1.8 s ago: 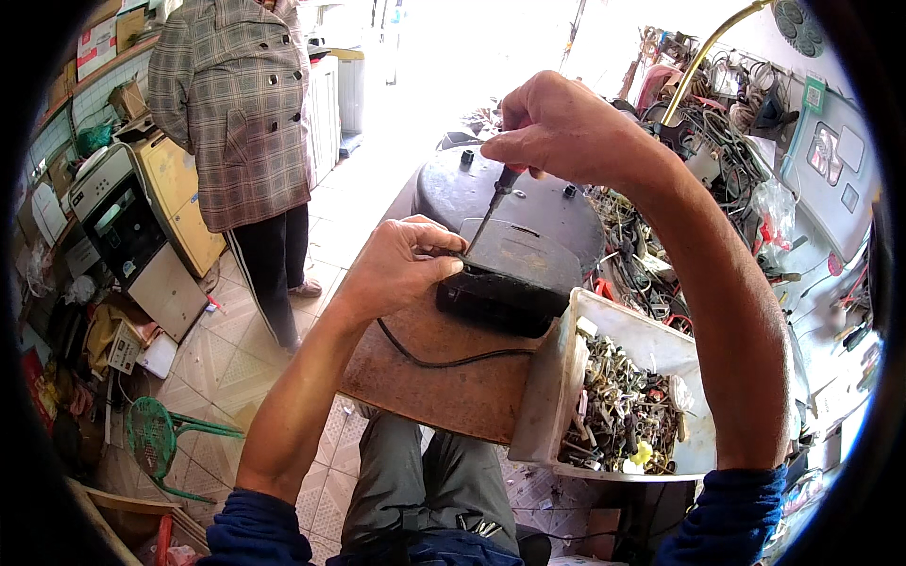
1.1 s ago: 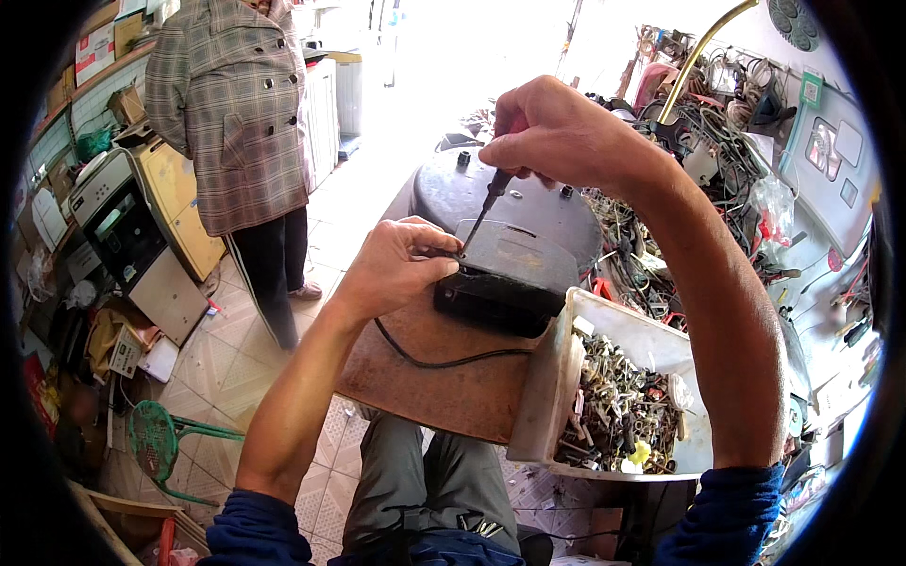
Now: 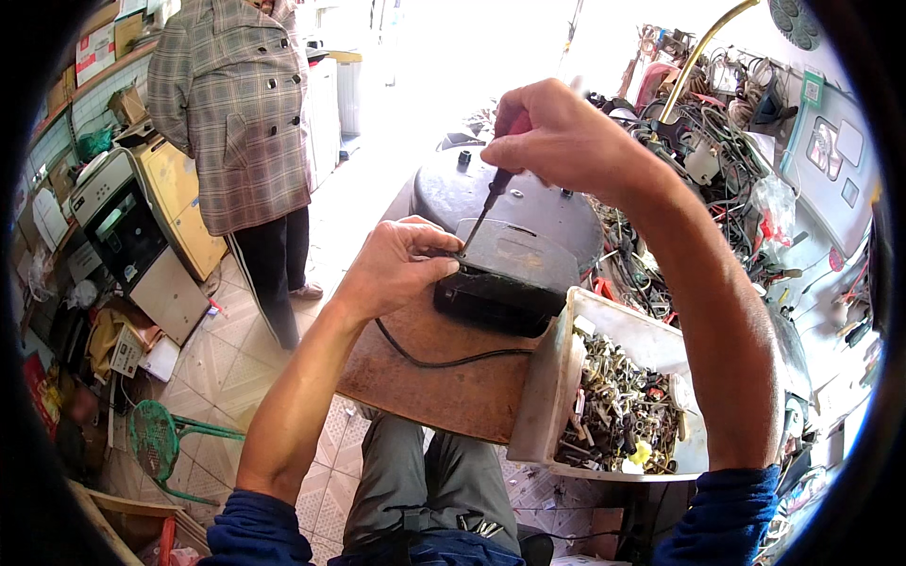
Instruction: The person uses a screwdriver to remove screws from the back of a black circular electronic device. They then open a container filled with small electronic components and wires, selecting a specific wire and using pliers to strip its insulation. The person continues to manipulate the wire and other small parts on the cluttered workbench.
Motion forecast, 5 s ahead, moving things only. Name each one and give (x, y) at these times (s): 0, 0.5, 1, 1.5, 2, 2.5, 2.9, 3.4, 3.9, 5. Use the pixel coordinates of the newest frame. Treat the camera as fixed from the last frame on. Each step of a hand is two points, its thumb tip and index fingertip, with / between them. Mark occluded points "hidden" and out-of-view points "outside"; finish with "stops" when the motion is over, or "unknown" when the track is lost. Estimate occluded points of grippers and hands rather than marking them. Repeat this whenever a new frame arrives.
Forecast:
right hand: (483, 152)/(505, 152) (491, 159)/(515, 156) (488, 156)/(514, 150) (484, 160)/(505, 158) (492, 159)/(510, 159) (489, 161)/(521, 163) (478, 163)/(505, 167) (491, 158)/(513, 148) (488, 165)/(504, 143) (482, 154)/(503, 143)

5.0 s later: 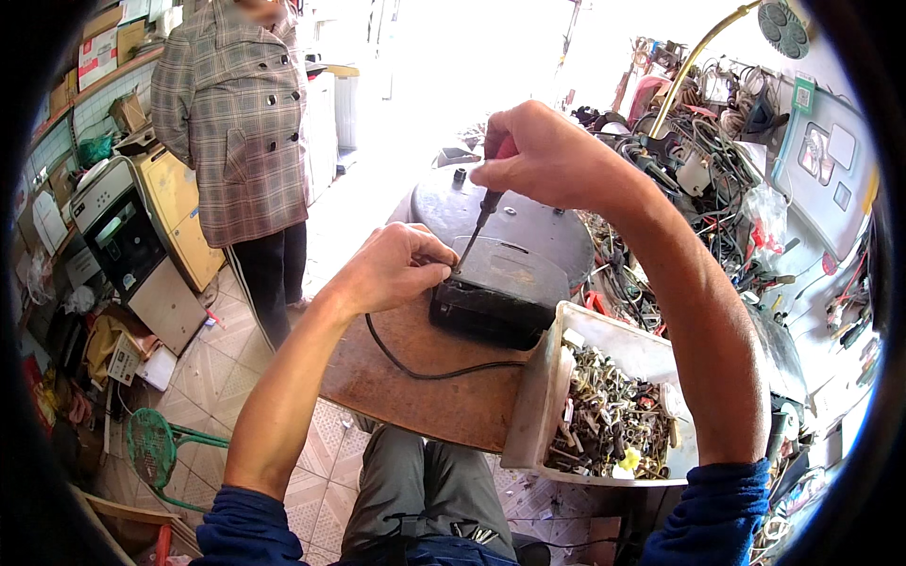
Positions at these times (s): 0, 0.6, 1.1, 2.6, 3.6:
red-handled screwdriver: (490, 201) (489, 202) (491, 201) (481, 206) (834, 441)
small screw: (456, 273) (455, 274) (453, 274) (435, 259) (440, 253)
left hand: (442, 272)/(452, 261) (442, 280)/(454, 261) (443, 282)/(451, 261) (429, 265)/(426, 260) (440, 208)/(441, 213)
right hand: (474, 175)/(494, 164) (480, 178)/(490, 160) (483, 173)/(499, 161) (497, 183)/(476, 184) (815, 455)/(826, 430)

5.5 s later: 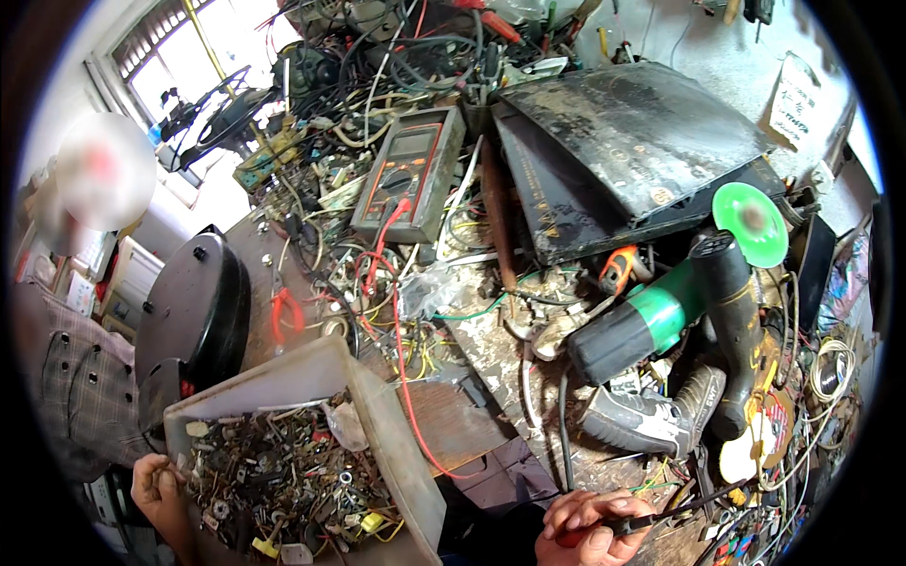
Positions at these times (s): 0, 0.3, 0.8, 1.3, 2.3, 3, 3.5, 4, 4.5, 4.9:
red-handled screwdriver: (631, 525) (632, 530) (633, 526) (637, 488) (612, 498) (613, 503) (614, 491) hidden hidden hidden
long white insulating sleeve: (463, 191) (463, 191) (463, 191) (463, 191) (463, 191) (463, 191) (463, 191) (463, 191) (457, 158) (421, 145)
small screw: hidden hidden hidden hidden hidden hidden hidden (214, 474) (206, 475) (196, 477)
left hand: (162, 467)/(161, 460) (153, 463)/(154, 458) (168, 470)/(161, 462) (202, 462)/(200, 450) (177, 449)/(175, 461) (180, 467)/(172, 455) (186, 474)/(178, 465) (204, 478)/(196, 471) (200, 481)/(192, 468) (196, 481)/(183, 470)
right hand: (591, 531)/(609, 506) (563, 536)/(575, 510) (592, 540)/(619, 504) (631, 480)/(661, 449) (586, 490)/(604, 466) (586, 497)/(608, 476) (594, 487)/(613, 463) (449, 403)/(441, 381) (456, 192)/(463, 193) (481, 163)/(485, 159)

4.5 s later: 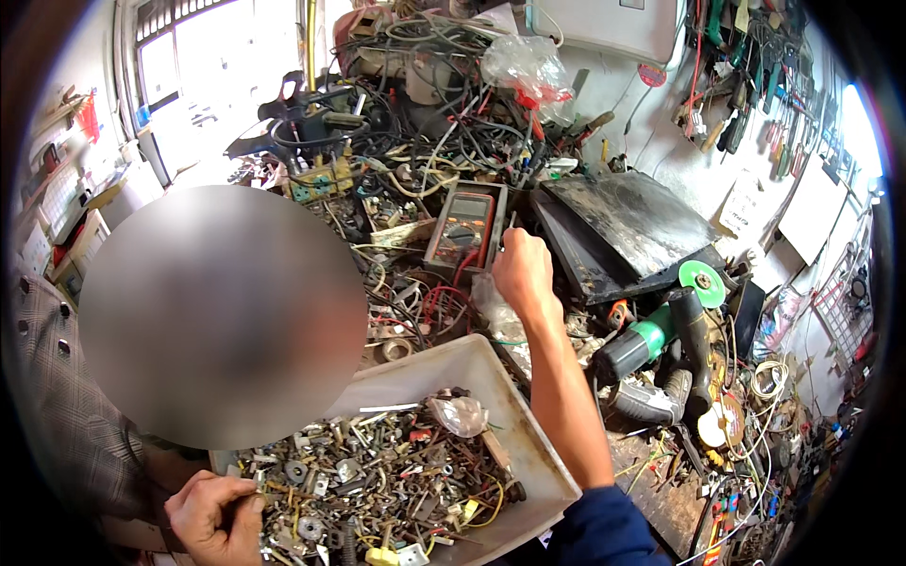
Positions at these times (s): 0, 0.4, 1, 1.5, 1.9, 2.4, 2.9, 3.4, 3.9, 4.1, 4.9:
long white insulating sleeve: (511, 226) (502, 212) (482, 180) (558, 374) (505, 351) (481, 334) (488, 335) (497, 339) (490, 338) stops
left hand: (249, 498)/(243, 482) (259, 497)/(247, 482) (247, 484)/(240, 470) (417, 430)/(446, 396) (378, 371)/(382, 360) (362, 330)/(358, 329) (355, 339)/(348, 338) (364, 349)/(356, 351) (361, 352)/(355, 353) (360, 355)/(352, 356) (353, 349)/(346, 343)
right hand: (503, 252)/(506, 254) (509, 233)/(510, 231) (476, 213)/(471, 202) (481, 413)/(483, 402) (504, 469)/(554, 429) (417, 462)/(440, 427) (621, 529)/(638, 526) (772, 520)/(779, 515) (690, 499)/(701, 490) (684, 487)/(694, 475) (695, 473)/(697, 469)

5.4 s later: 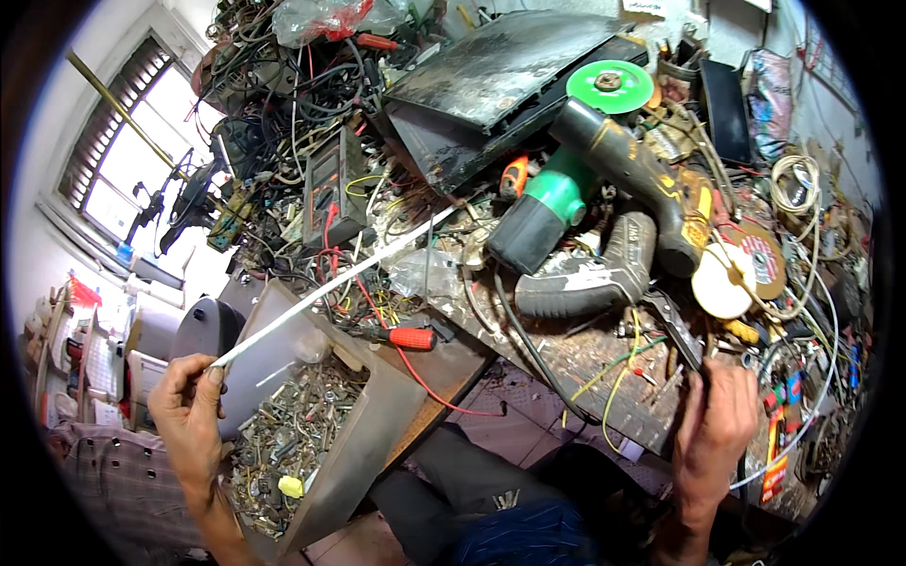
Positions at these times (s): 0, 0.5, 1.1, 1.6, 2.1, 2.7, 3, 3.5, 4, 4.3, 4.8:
long white insulating sleeve: (331, 284) (319, 294) (198, 362) (210, 353) (230, 343) (204, 346) (186, 368) (173, 372) stops
small metal scissors: hidden hidden hidden hidden (420, 262) (336, 380) (270, 377) (247, 357) stops
left hand: (214, 367)/(214, 364) (225, 371)/(225, 365) (238, 341)/(238, 331) (243, 322)/(247, 320) (256, 312)/(265, 320) (227, 296)/(234, 311) (219, 300)/(228, 317) (217, 303)/(225, 325) stops
right hand: (697, 380)/(710, 361) (474, 397)/(456, 377) (375, 305)/(357, 283) (409, 273)/(390, 254) (443, 277)/(437, 271) (352, 447)/(382, 410) (268, 398)/(304, 401) (250, 383)/(276, 382) (249, 394)/(277, 385) (246, 392)/(281, 388) (251, 402)/(285, 400)

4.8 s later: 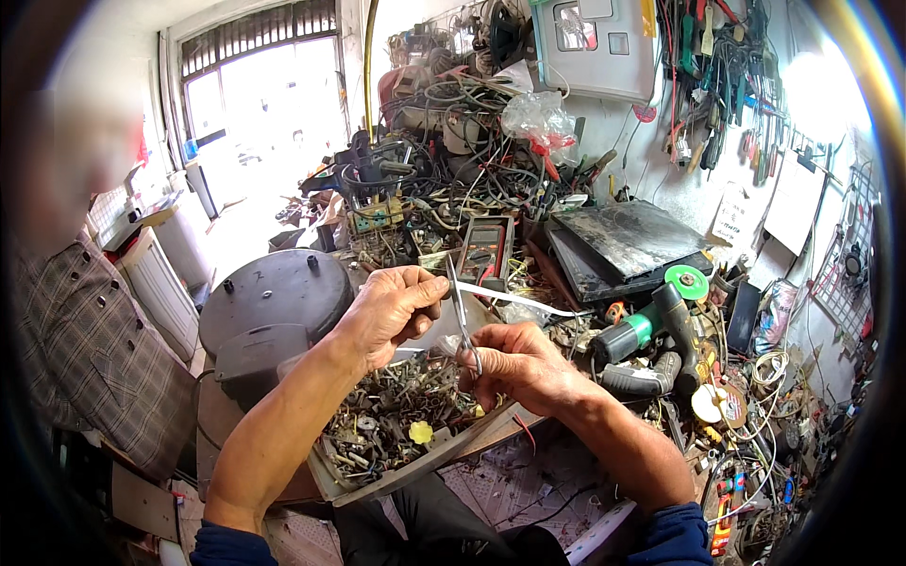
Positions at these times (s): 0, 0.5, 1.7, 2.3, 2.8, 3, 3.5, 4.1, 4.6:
long white insulating sleeve: (512, 299) (481, 310) stops
small metal scissors: (463, 325) (507, 283) hidden hidden hidden hidden hidden hidden hidden
short white sleeve piece: hidden (417, 263) (384, 325) hidden hidden hidden (368, 326) stops
left hand: (445, 278)/(436, 295) (404, 261)/(412, 273) (354, 329)/(361, 334) (368, 329)/(371, 335) (370, 329)/(378, 332) (361, 324)/(373, 335) (354, 328)/(364, 331) (354, 337)/(362, 330) (358, 342)/(361, 332)
right hand: (464, 350)/(456, 365) (498, 304)/(507, 291) (389, 327)/(386, 325) (364, 379)/(367, 351) (373, 360)/(361, 336) (368, 357)/(354, 323) (379, 344)/(376, 331) (374, 333)/(377, 326) (378, 346)/(379, 335)

